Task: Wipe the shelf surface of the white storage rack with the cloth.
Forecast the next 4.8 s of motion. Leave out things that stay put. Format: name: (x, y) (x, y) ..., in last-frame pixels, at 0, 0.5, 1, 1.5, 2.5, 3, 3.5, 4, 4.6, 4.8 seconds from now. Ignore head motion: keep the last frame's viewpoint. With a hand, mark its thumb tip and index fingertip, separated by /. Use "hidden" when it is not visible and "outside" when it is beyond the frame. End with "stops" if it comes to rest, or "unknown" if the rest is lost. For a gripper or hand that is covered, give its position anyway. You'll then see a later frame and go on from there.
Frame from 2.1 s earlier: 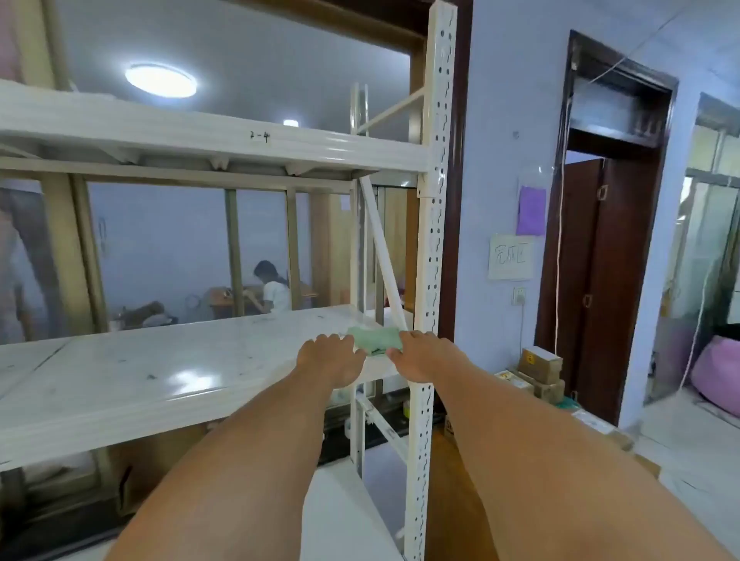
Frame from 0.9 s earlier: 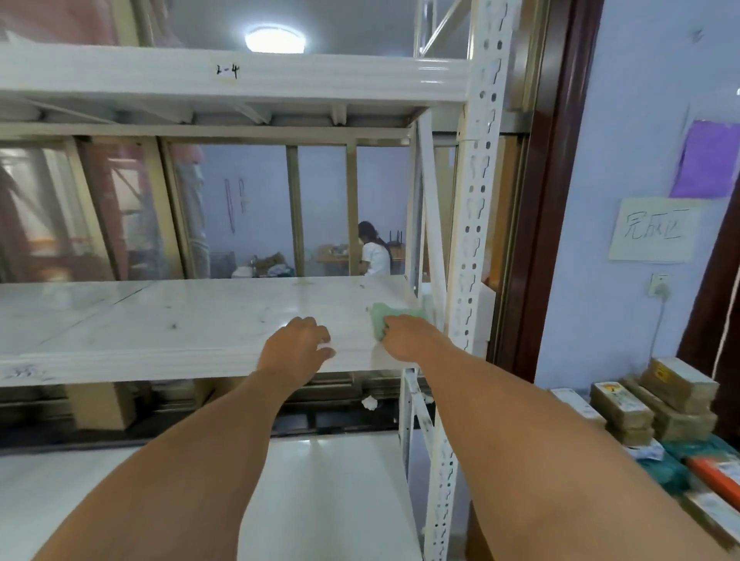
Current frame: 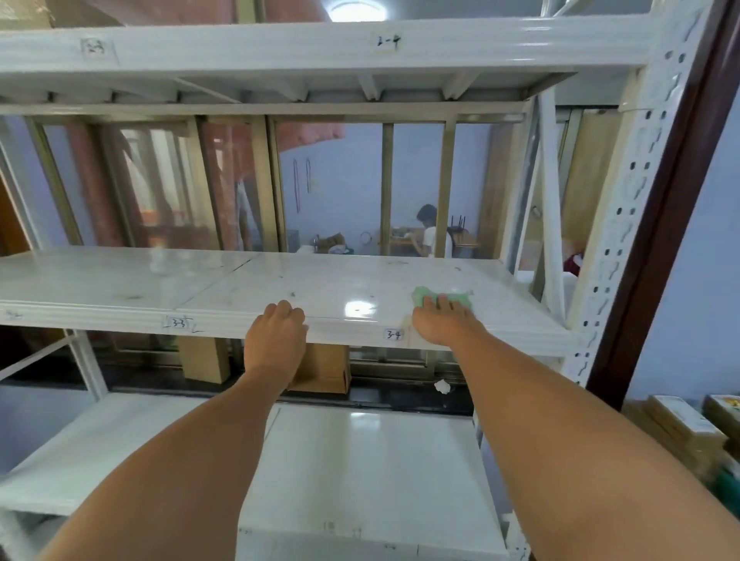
green cleaning cloth: (442, 301) (333, 296) (254, 289) (191, 289) (60, 279) outside outside outside outside outside
left hand: (298, 322)/(296, 320) (209, 322)/(213, 312) (105, 333)/(117, 321) (71, 311)/(77, 301) outside outside outside outside outside outside
right hand: (422, 308)/(430, 292) (310, 305)/(326, 286) (230, 301)/(251, 282) (165, 297)/(190, 280) (24, 286)/(62, 272) outside outside outside outside outside

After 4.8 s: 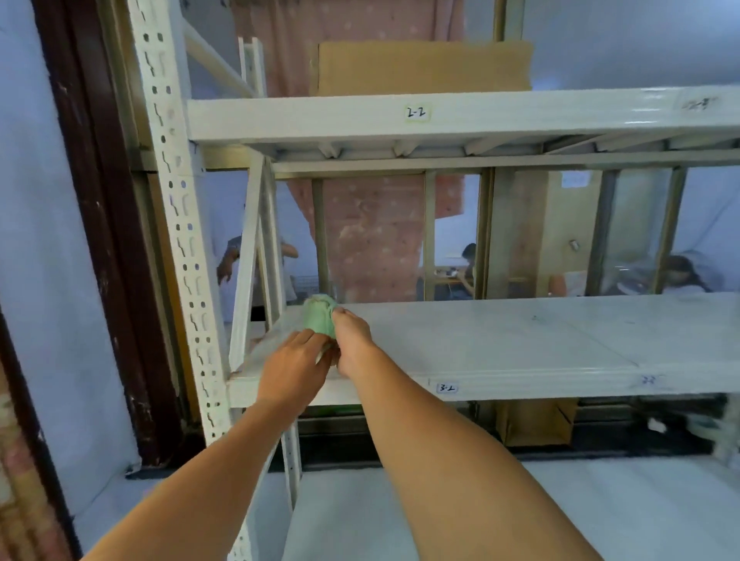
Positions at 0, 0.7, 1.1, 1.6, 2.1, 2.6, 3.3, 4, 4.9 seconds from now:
green cleaning cloth: (319, 316) outside outside outside outside outside outside (692, 313) (550, 316)
left hand: (326, 350)/(324, 352) outside outside outside outside outside outside outside/(723, 356) (585, 360)/(566, 362)
right hand: (329, 311)/(321, 311) outside outside outside outside outside outside (700, 312)/(690, 307) (551, 315)/(551, 310)

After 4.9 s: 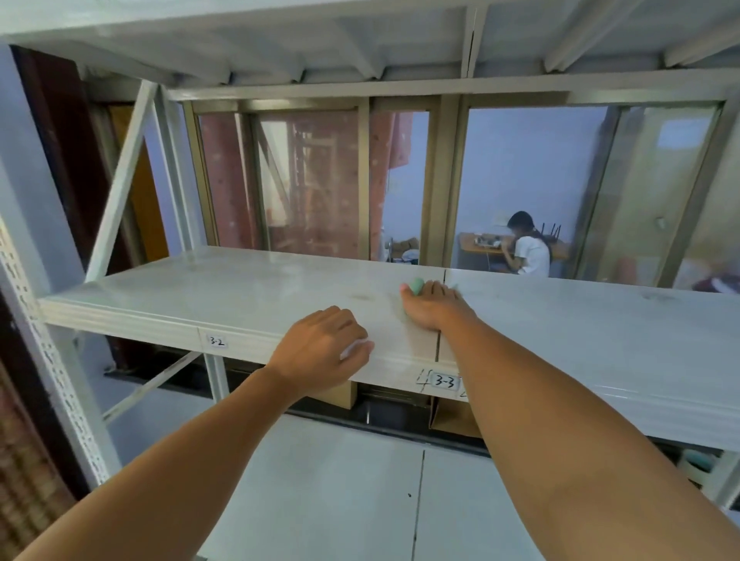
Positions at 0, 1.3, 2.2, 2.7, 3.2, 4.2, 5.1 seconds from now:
green cleaning cloth: (417, 287) (264, 268) (144, 258) (118, 275) (126, 248) (732, 336) outside
left hand: (368, 339)/(362, 339) (139, 289)/(135, 305) (90, 297)/(96, 302) (81, 295)/(73, 306) (101, 296)/(82, 305) outside/(733, 400) outside
right hand: (406, 285)/(432, 281) (245, 268)/(285, 264) (137, 261)/(166, 257) (110, 255)/(139, 248) (135, 246)/(143, 249) outside outside

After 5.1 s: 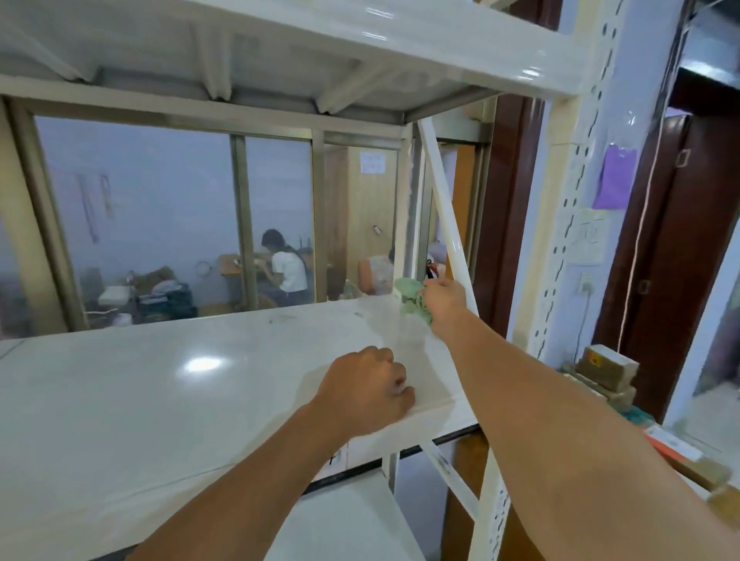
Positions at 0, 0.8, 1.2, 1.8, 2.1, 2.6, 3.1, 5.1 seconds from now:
green cleaning cloth: (413, 296) (412, 318) (410, 327) (290, 343) (168, 358) outside outside outside
left hand: (408, 382)/(388, 392) (416, 380)/(406, 381) (410, 378)/(401, 383) (251, 408)/(234, 428) outside outside outside unknown
right hand: (431, 284)/(422, 285) (414, 307)/(421, 304) (405, 312)/(400, 304) (284, 328)/(279, 314) (162, 343)/(164, 337) outside outside outside

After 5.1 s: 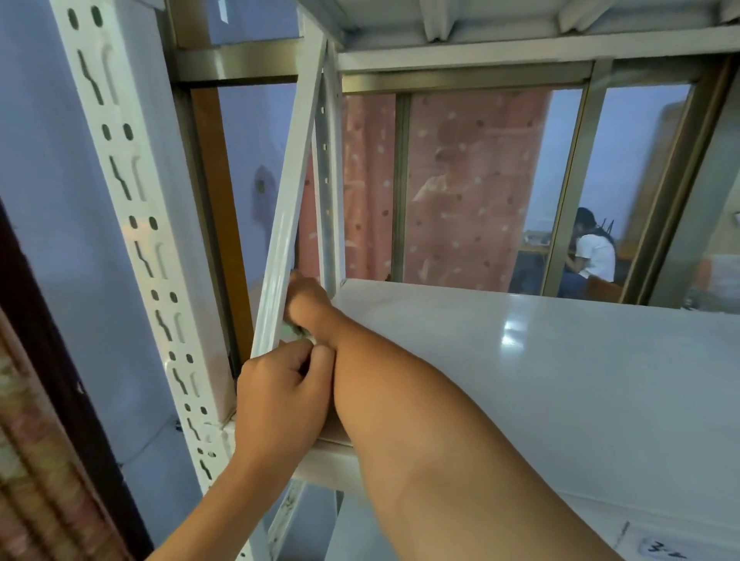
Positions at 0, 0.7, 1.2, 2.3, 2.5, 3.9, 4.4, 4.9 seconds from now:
green cleaning cloth: (291, 331) (310, 302) (527, 322) outside outside outside outside outside
left hand: (321, 345)/(311, 397) (353, 360)/(340, 409) (692, 461)/(653, 498) unknown
right hand: (286, 296)/(286, 298) (307, 277)/(314, 278) (542, 290)/(538, 305) outside outside outside outside outside

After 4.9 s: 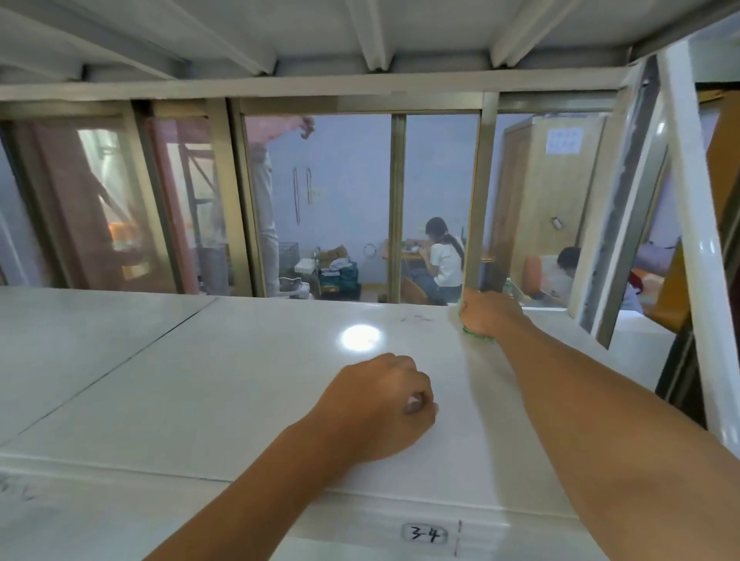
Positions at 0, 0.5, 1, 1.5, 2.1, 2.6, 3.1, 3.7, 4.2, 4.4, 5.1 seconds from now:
green cleaning cloth: (472, 326) (356, 320) (252, 317) (193, 303) (108, 302) (59, 301) outside outside outside outside outside
left hand: (436, 398)/(427, 401) (211, 372)/(202, 388) (24, 385)/(44, 390) outside outside outside outside outside outside outside outside
right hand: (468, 305)/(469, 301) (355, 300)/(362, 293) (251, 301)/(263, 295) (196, 304)/(205, 304) (105, 292)/(120, 294) (49, 292)/(73, 287) outside/(12, 282) outside outside outside outside

